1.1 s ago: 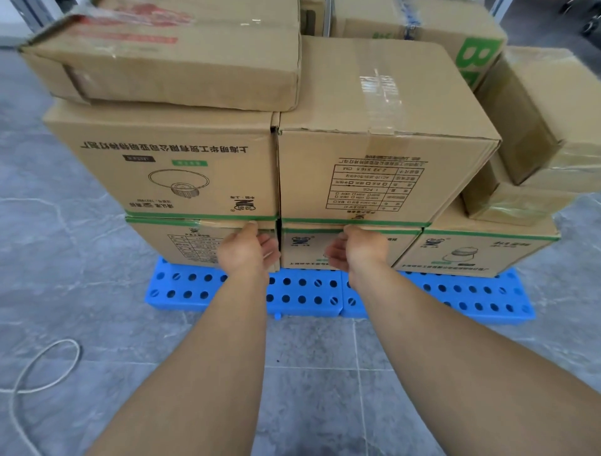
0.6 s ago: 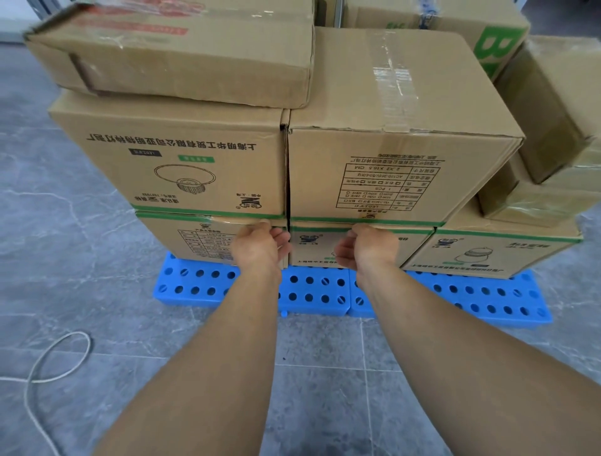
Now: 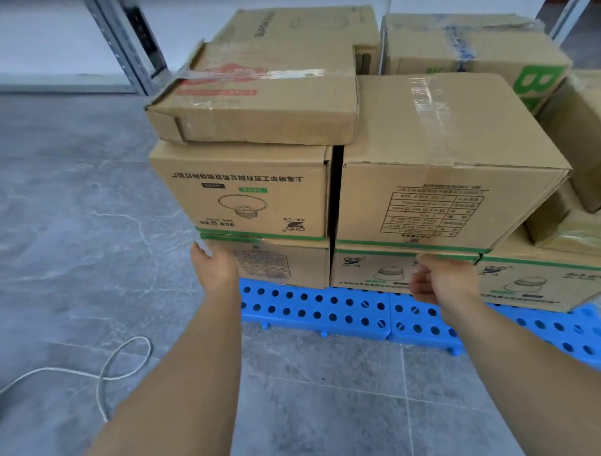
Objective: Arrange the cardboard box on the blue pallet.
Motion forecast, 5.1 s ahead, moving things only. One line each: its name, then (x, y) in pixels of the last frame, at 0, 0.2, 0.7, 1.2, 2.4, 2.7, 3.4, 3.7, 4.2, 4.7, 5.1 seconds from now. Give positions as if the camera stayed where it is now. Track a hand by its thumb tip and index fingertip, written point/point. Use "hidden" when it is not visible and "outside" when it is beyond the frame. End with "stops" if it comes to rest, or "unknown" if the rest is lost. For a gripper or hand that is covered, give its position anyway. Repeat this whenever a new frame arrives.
left hand: (215, 239)/(193, 241) (206, 236)/(199, 221) (207, 232)/(211, 224) (204, 233)/(213, 222) (199, 230)/(212, 223) (198, 233)/(211, 225) (207, 244)/(211, 224) (250, 272)/(256, 263) (369, 239)/(335, 204) (366, 234)/(338, 202) (354, 243)/(343, 213)
right hand: (418, 258)/(416, 269) (367, 253)/(365, 263) (329, 244)/(329, 251) (326, 248)/(333, 235) (330, 244)/(330, 231) (323, 242)/(327, 236) (340, 248)/(342, 248) (376, 251)/(382, 259) (481, 237)/(506, 242) (506, 234)/(505, 221) (503, 237)/(501, 225)

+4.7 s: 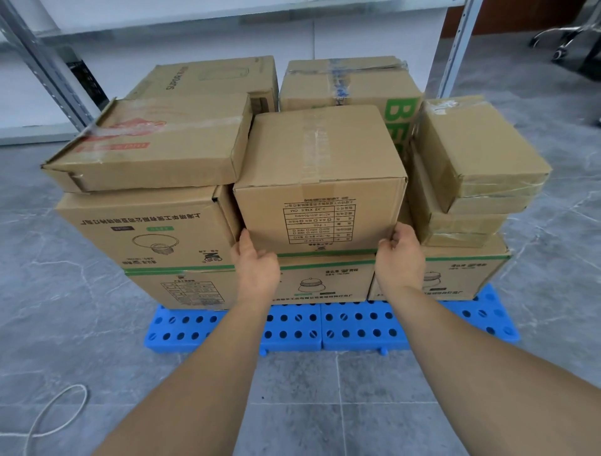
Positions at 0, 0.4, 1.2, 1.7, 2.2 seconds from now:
left hand: (267, 253)/(244, 226) (255, 262)/(248, 236) (253, 296)/(243, 270) (257, 299)/(247, 277) (255, 298)/(219, 284)
right hand: (386, 238)/(388, 227) (384, 241)/(385, 231) (391, 256)/(382, 257) (390, 269)/(382, 271) (314, 283)/(328, 271)

